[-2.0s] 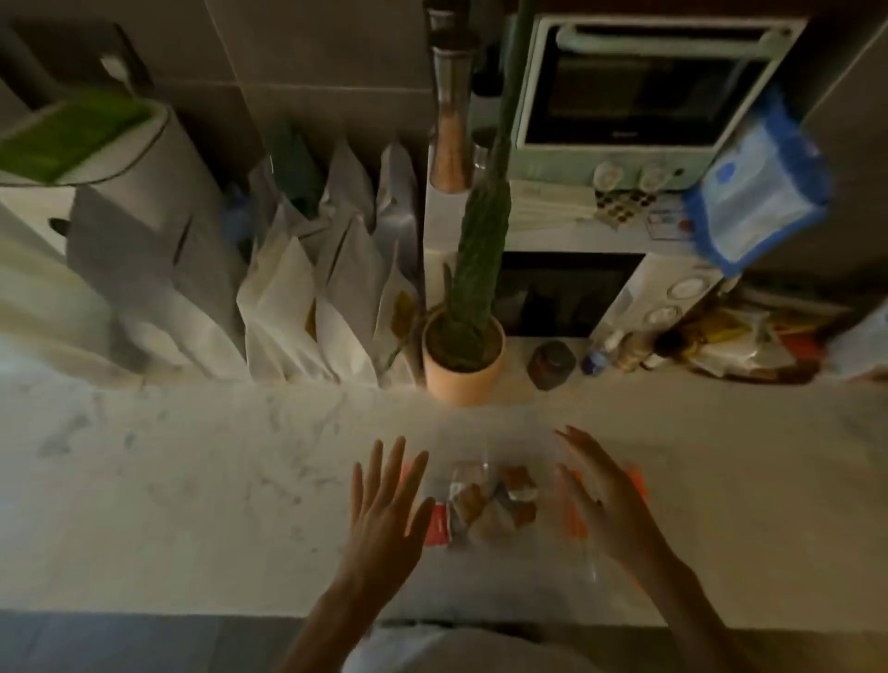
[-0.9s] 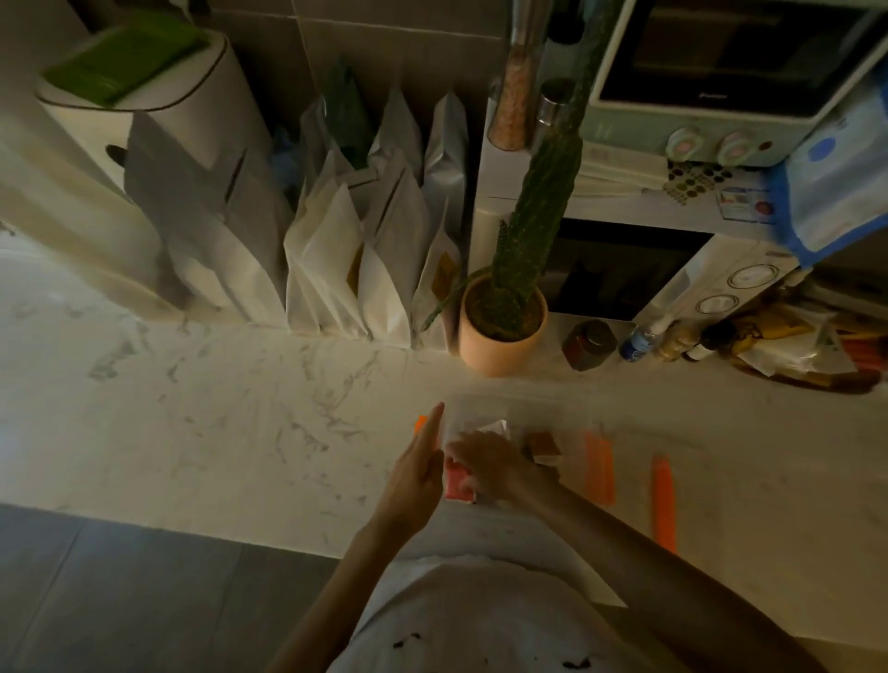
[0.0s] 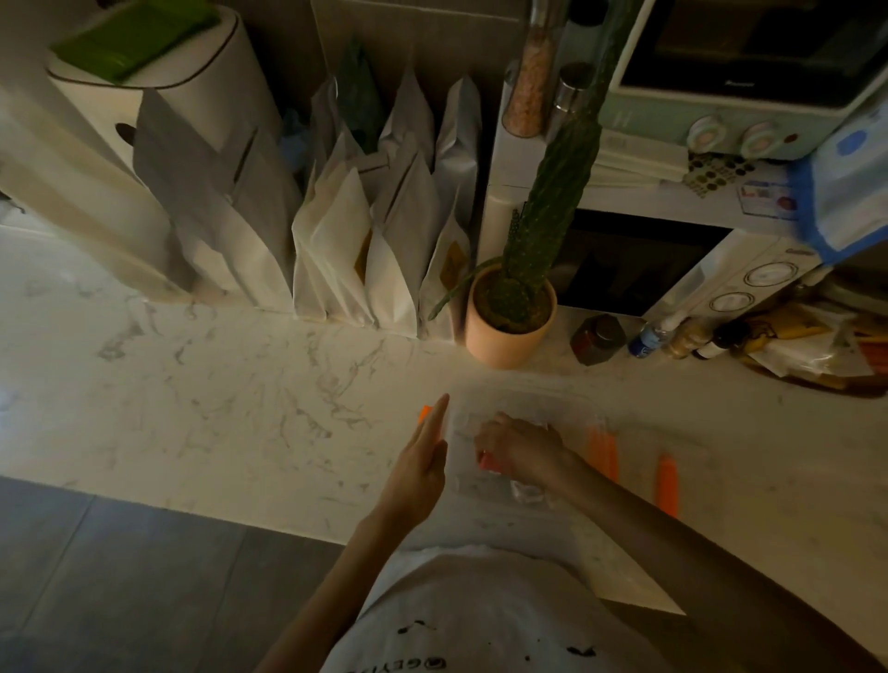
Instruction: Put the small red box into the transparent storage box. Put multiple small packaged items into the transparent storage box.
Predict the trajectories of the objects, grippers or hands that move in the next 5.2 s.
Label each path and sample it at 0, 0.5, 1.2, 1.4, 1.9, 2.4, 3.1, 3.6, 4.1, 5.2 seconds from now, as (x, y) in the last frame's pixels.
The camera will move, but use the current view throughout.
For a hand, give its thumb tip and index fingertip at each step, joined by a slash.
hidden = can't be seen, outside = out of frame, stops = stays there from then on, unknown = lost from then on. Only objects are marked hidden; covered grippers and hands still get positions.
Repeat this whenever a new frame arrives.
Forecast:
small red box: (488, 459) (501, 439) (501, 442) (505, 441) (480, 456) (476, 478) (468, 477) stops
brown wrapped snack: hidden hidden hidden hidden hidden hidden hidden (516, 451) (509, 447) (467, 429)
right hand: (493, 460)/(482, 453) (495, 438)/(494, 427) (494, 445)/(499, 424) (495, 435)/(485, 422) (465, 461)/(472, 449) (480, 467)/(481, 458) (515, 424)/(508, 417) (515, 449)/(514, 446) (497, 424)/(491, 436) (484, 453)/(464, 415)

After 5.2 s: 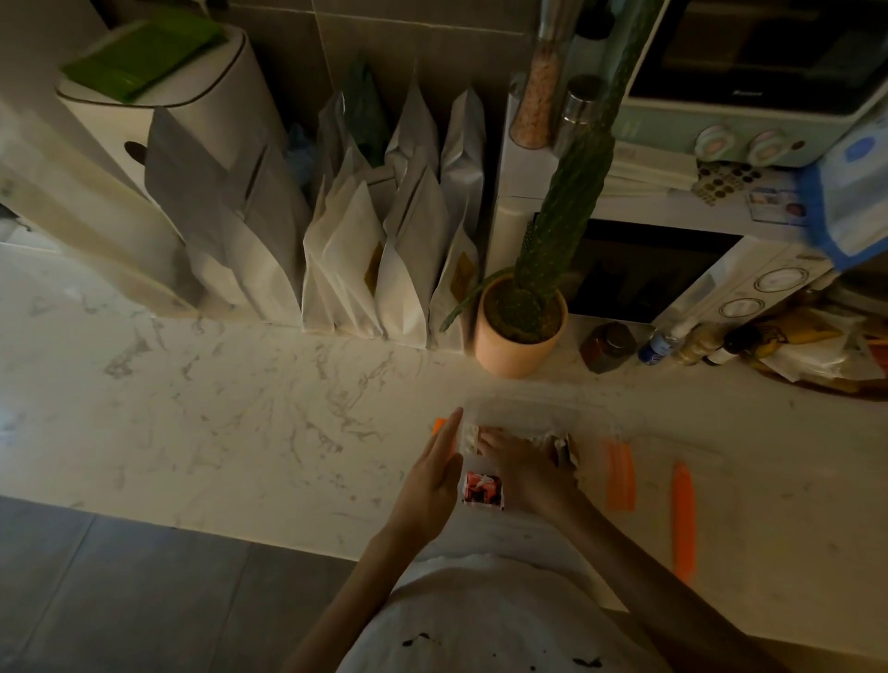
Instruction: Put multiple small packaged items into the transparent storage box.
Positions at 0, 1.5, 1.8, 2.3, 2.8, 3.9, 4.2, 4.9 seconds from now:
brown wrapped snack: hidden (522, 433) (513, 443) (523, 451) (496, 448) (489, 440) stops
right hand: (497, 464)/(476, 426) (512, 450)/(511, 433) (509, 456)/(504, 439) (518, 447)/(509, 425) (493, 452)/(491, 436) (546, 425)/(524, 417) (526, 474)/(516, 461) (516, 445)/(525, 452)

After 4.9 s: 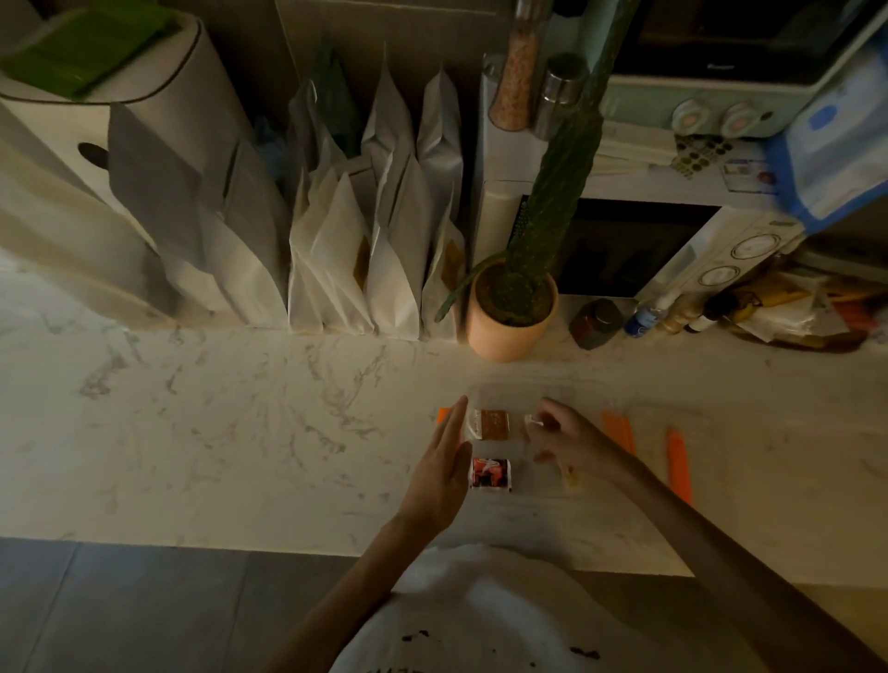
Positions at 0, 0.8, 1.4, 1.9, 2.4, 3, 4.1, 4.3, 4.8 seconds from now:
dark green wrapped snack: (538, 433) (551, 417) (538, 474) (538, 474) (538, 474) (538, 474) (538, 474) (538, 474) (528, 475)
brown wrapped snack: hidden hidden hidden (549, 433) (559, 431) (494, 426) stops
right hand: (521, 426)/(530, 432) (542, 417)/(537, 393) (537, 456)/(520, 455) (562, 458)/(551, 454) (547, 415)/(538, 403) (495, 423)/(498, 413) (548, 449)/(541, 445) (561, 464)/(550, 461) (535, 463)/(525, 456)

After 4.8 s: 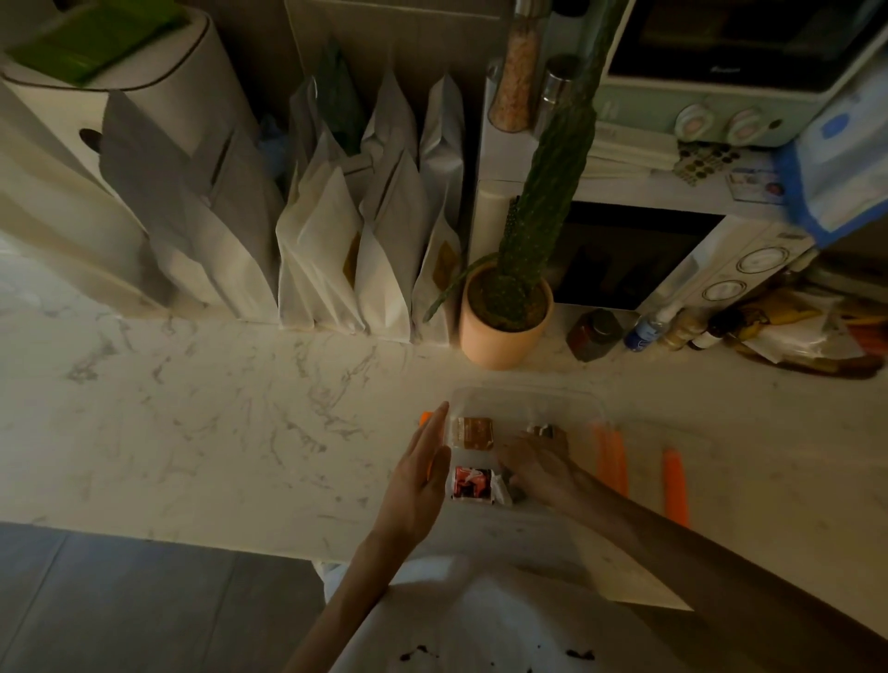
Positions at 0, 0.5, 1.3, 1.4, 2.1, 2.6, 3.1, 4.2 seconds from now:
dark green wrapped snack: (509, 487) (510, 461) stops
brown wrapped snack: hidden hidden (525, 465) (522, 461) (536, 493) stops
right hand: (521, 477)/(512, 468) (543, 473)/(539, 476) (514, 454)/(509, 447) (519, 456)/(508, 426) (531, 478)/(509, 477) (512, 442)/(504, 435) (536, 450)/(533, 446) (529, 473)/(523, 471)

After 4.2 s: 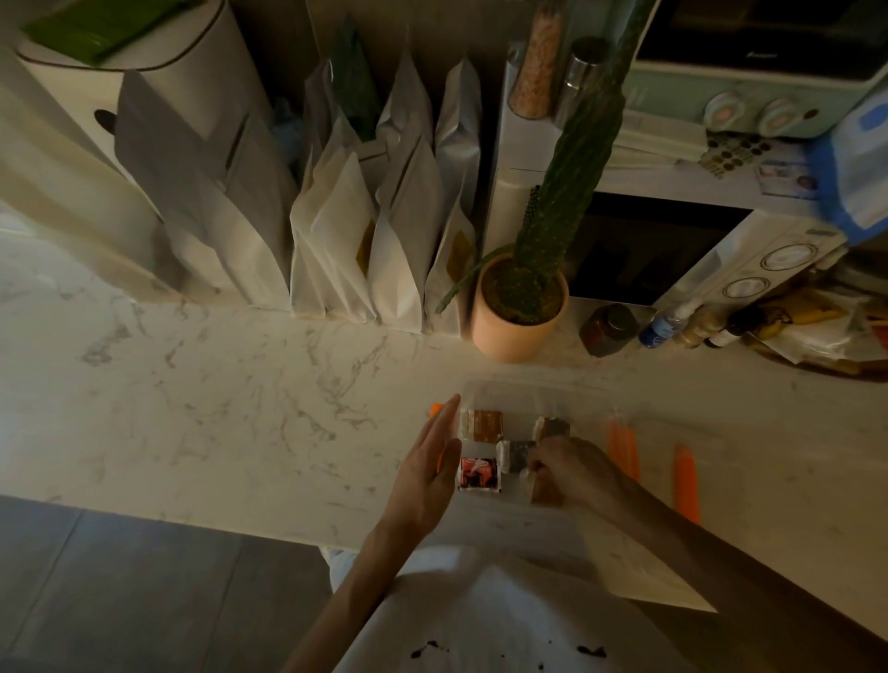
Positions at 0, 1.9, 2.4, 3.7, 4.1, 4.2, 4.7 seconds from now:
right hand: (539, 467)/(532, 465) (553, 446)/(549, 446) (538, 426)/(541, 420) (568, 460)/(540, 430) unknown

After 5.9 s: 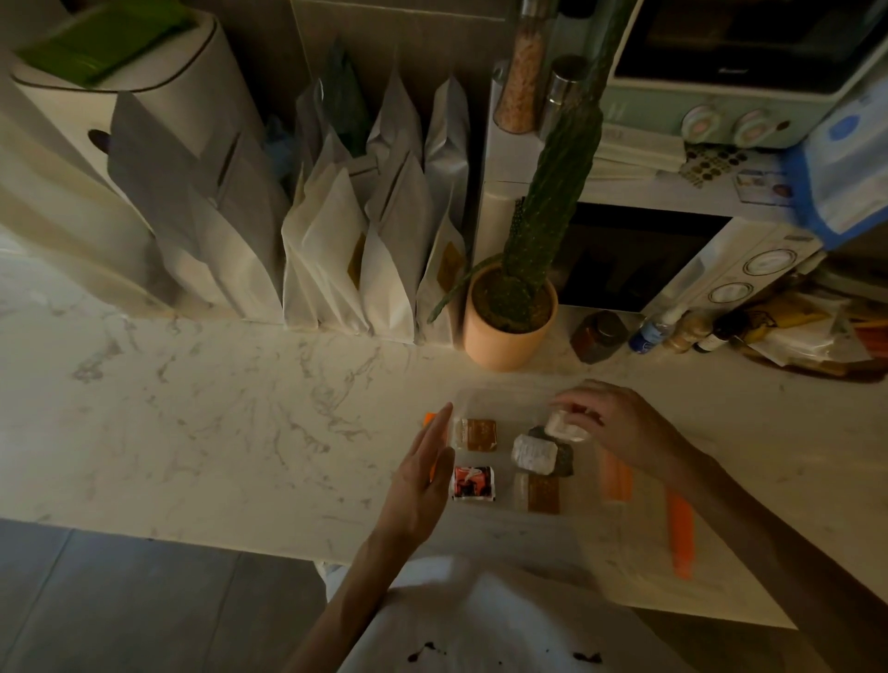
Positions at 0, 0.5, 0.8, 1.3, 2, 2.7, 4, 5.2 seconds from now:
brown snack with white wrapper back: (568, 425) (550, 424) (522, 415) (512, 425) (473, 429) stops
dark snack with white wrapper back: (534, 452) (534, 452) (534, 452) hidden hidden (529, 455) (518, 488) hidden
right hand: (566, 415)/(547, 400) (548, 408)/(530, 394) (529, 405)/(505, 384) (499, 438)/(498, 413) (497, 430)/(503, 413) (537, 458)/(523, 429) (516, 481)/(505, 466) unknown

